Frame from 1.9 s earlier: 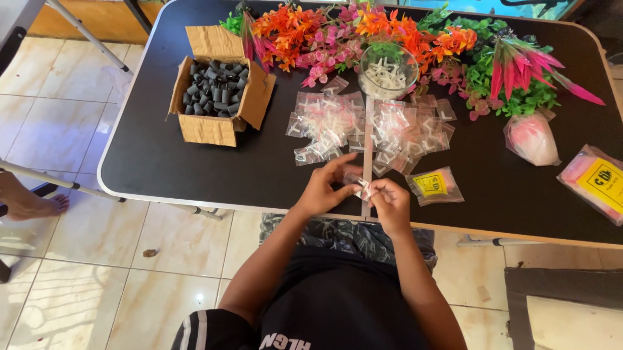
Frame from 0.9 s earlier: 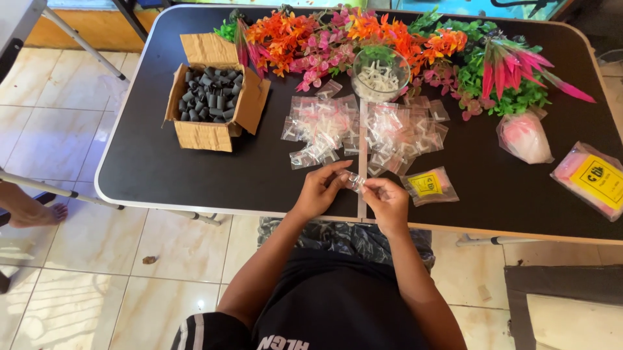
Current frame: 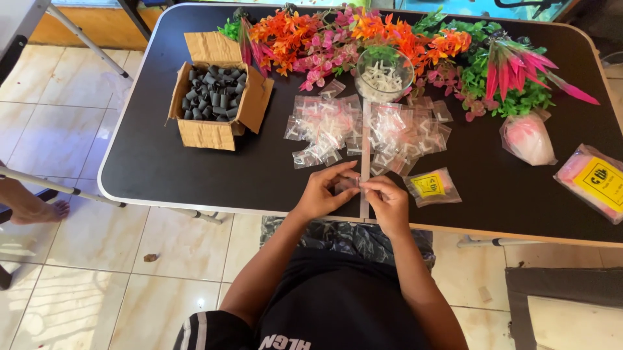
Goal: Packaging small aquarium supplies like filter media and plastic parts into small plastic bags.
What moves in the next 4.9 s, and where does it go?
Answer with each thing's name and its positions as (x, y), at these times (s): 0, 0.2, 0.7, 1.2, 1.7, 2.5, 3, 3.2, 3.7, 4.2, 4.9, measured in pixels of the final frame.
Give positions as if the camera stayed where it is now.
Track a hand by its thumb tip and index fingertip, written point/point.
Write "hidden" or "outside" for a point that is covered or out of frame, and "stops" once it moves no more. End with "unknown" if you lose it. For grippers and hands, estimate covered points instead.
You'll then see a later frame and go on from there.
left hand: (356, 191)/(355, 161) (355, 190)/(354, 160) (357, 193)/(356, 168) (357, 197)/(357, 176) (352, 183)/(351, 171) (364, 199)/(362, 181) (360, 188)/(353, 173) (357, 185)/(350, 172) stops
right hand: (365, 191)/(360, 183) (368, 189)/(360, 182) (367, 193)/(355, 185) (352, 196)/(353, 189) (362, 185)/(360, 185) (362, 186)/(358, 191) (385, 166)/(381, 165) (396, 116)/(398, 113) (387, 85)/(391, 82) (379, 82)/(383, 86) (377, 164)/(372, 167)

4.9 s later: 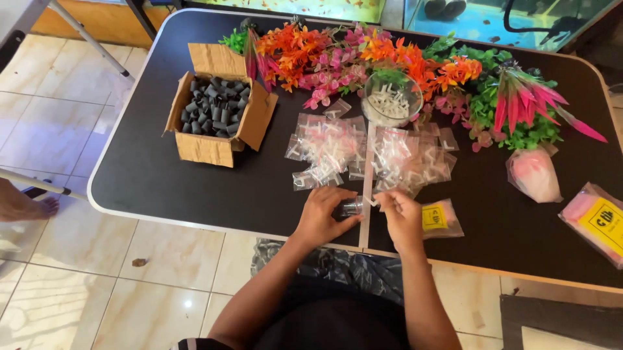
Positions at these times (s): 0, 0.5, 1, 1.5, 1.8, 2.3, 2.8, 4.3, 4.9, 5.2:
small clear zip bag: (351, 206) (354, 216) (353, 214) (349, 208) (352, 206) (357, 214) (356, 218) (403, 170) hidden hidden
small white plastic connector: (372, 202) (364, 214) (359, 215) hidden hidden hidden hidden hidden hidden hidden
left hand: (361, 218)/(355, 197) (363, 227)/(358, 206) (363, 226)/(360, 205) (360, 222)/(357, 197) (358, 215)/(357, 194) (359, 208)/(359, 209) (359, 210)/(360, 213) (353, 203)/(351, 187) stops
right hand: (382, 194)/(376, 196) (375, 202)/(371, 206) (367, 208)/(367, 211) (358, 215)/(361, 215) (363, 215)/(364, 213) (363, 218)/(362, 220) (357, 218)/(357, 220) (399, 174)/(397, 174) (440, 155)/(444, 153) (446, 208)/(451, 216)

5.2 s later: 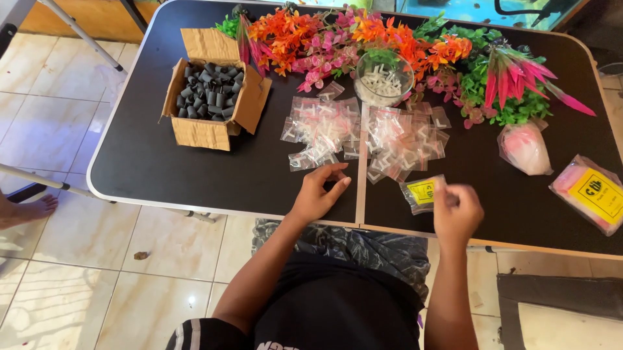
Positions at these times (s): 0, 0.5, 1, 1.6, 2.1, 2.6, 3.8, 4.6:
small pack of zip bags with yellow label: (423, 193) (426, 185) (431, 187) (432, 190) (434, 189) (434, 186) (431, 194) (431, 194)
left hand: (348, 180)/(347, 166) (349, 181)/(348, 167) (348, 181)/(348, 168) (348, 182)/(347, 169) (348, 182)/(348, 170) (349, 181)/(348, 170) (356, 191)/(356, 185) (351, 193)/(356, 170)
right hand: (439, 183)/(444, 191) (429, 207)/(429, 202) (432, 204)/(430, 203) (435, 203)/(428, 202) (428, 201)/(426, 194) (427, 199)/(428, 198) (366, 182)/(367, 182) (366, 184)/(375, 181)

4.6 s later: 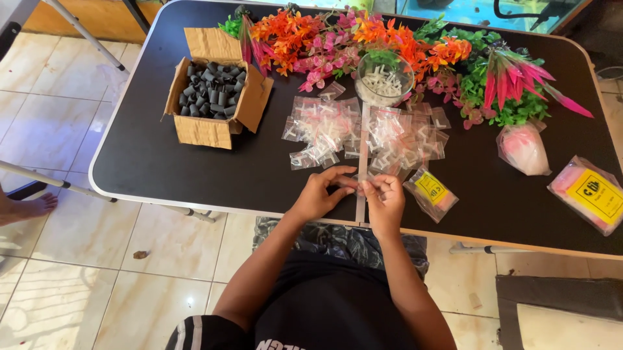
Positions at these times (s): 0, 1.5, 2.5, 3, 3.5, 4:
left hand: (351, 191)/(356, 168) (352, 189)/(352, 170) (362, 202)/(359, 176) (361, 202)/(358, 177) (357, 201)/(356, 179) (351, 186)/(353, 173)
right hand: (366, 182)/(375, 180) (349, 191)/(351, 194) (361, 191)/(357, 193) (368, 187)/(364, 188) (355, 190)/(355, 189) (359, 187)/(355, 190)

